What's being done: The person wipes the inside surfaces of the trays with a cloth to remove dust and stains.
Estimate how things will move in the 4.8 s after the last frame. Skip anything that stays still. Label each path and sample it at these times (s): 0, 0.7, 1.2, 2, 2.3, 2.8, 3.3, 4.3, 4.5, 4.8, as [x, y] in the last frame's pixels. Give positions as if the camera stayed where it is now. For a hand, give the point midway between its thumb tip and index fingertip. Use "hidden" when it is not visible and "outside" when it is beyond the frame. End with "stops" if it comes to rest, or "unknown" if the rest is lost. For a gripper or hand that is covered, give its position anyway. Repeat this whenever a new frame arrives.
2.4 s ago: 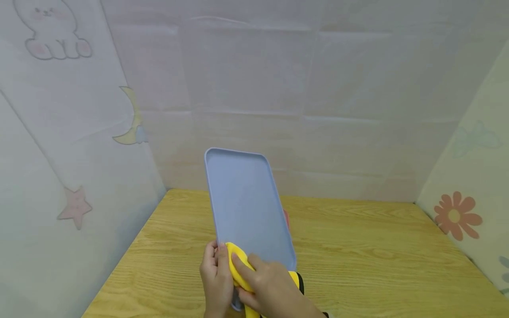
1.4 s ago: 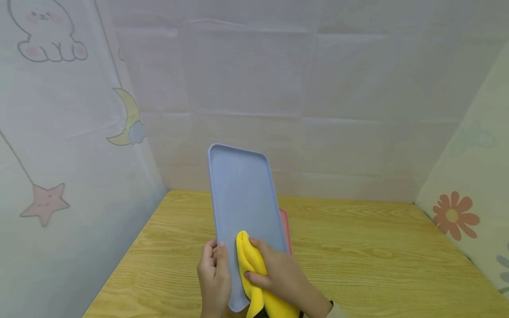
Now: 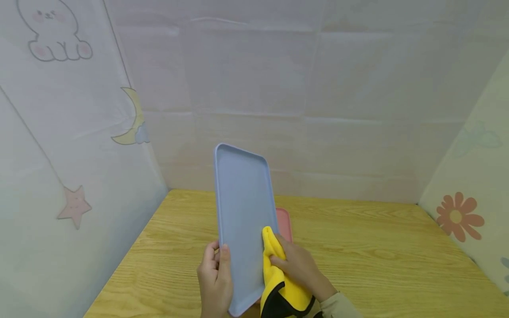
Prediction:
blue tray: [248, 221] [251, 221] [252, 226] [253, 230] [256, 233] [262, 237] [270, 241] [284, 248] [286, 248] [290, 249]
yellow cloth with black trim: [280, 276] [285, 276] [295, 276] [312, 271] [315, 270] [317, 270] [319, 271] [326, 275] stops
left hand: [231, 244] [236, 244] [233, 247] [232, 246] [235, 245] [242, 245] [250, 250] [264, 249] [266, 250] [271, 250]
right hand: [276, 248] [285, 245] [293, 245] [316, 238] [319, 238] [322, 239] [323, 239] [328, 245] stops

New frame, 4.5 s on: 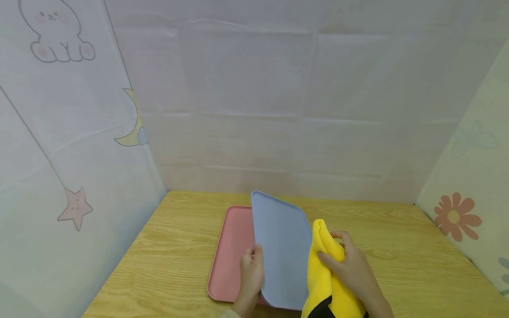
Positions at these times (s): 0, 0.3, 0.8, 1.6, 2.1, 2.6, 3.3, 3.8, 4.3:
blue tray: [286, 247] [290, 248] [300, 248] [309, 249] [313, 249] [320, 247] [329, 249] [333, 248] [335, 248]
yellow cloth with black trim: [327, 274] [326, 274] [325, 275] [325, 276] [324, 277] [323, 278] [321, 279] stops
left hand: [267, 250] [271, 249] [279, 250] [288, 258] [291, 257] [296, 257] [307, 264] [307, 258] [320, 260]
right hand: [328, 245] [327, 246] [325, 247] [324, 248] [324, 249] [322, 250] [321, 252] stops

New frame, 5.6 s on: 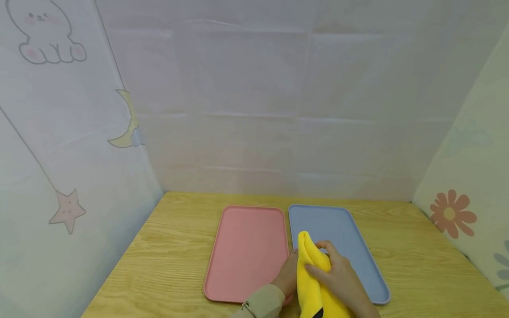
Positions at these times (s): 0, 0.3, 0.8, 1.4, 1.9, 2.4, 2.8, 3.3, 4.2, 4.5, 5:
pink tray: [249, 251] [249, 251] [249, 251] [249, 251] [249, 251] [249, 251] [249, 251] [249, 251] [250, 252] [245, 247] [250, 238]
left hand: [318, 263] [320, 266] [294, 266] [248, 258] [225, 262] [224, 264] [215, 269] unknown

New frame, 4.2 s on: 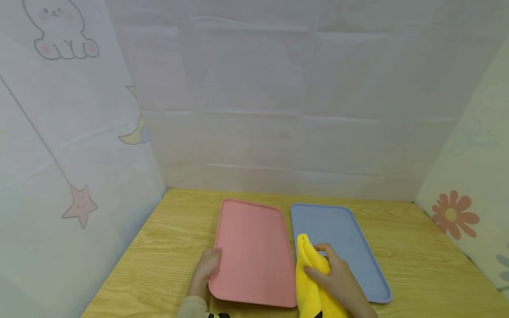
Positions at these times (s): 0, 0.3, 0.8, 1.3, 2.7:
pink tray: [252, 249] [248, 245] [253, 236] [272, 239] [318, 262]
yellow cloth with black trim: [313, 282] [314, 281] [312, 280] [312, 273] [304, 240]
left hand: [227, 253] [222, 252] [231, 247] [248, 251] [286, 278]
right hand: [313, 260] [312, 260] [312, 259] [309, 244] [306, 199]

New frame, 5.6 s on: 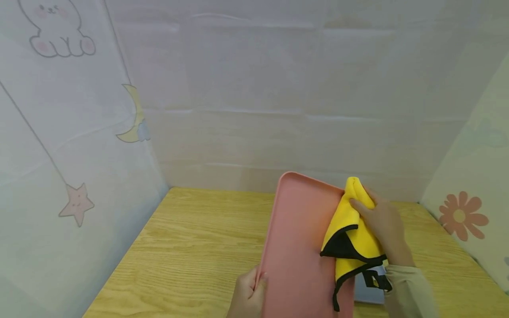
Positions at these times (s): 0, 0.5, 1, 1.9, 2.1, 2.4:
pink tray: [309, 254] [306, 256] [306, 257] [311, 260] [314, 261] [316, 261]
yellow cloth with black trim: [352, 235] [349, 236] [341, 235] [307, 230] [301, 230] [299, 230]
left hand: [276, 276] [276, 275] [278, 280] [281, 283] [283, 284] [285, 285]
right hand: [364, 193] [363, 194] [353, 192] [312, 186] [304, 187] [302, 188]

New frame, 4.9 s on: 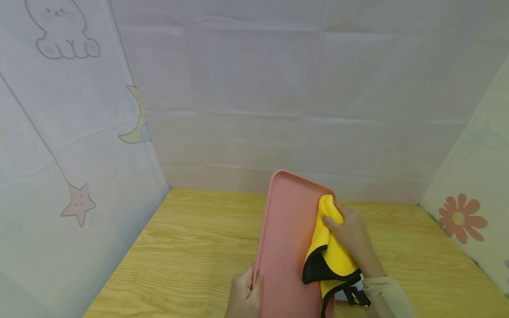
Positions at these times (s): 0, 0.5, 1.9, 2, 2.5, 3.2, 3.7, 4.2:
pink tray: [297, 251] [298, 250] [301, 250] [301, 250] [293, 246] [285, 243] stops
yellow cloth with black trim: [329, 249] [316, 248] [288, 249] [290, 250] [302, 256] [318, 260] [320, 261] [307, 260]
right hand: [336, 207] [320, 207] [289, 210] [290, 211] [300, 216] [318, 222] [322, 222] [310, 220]

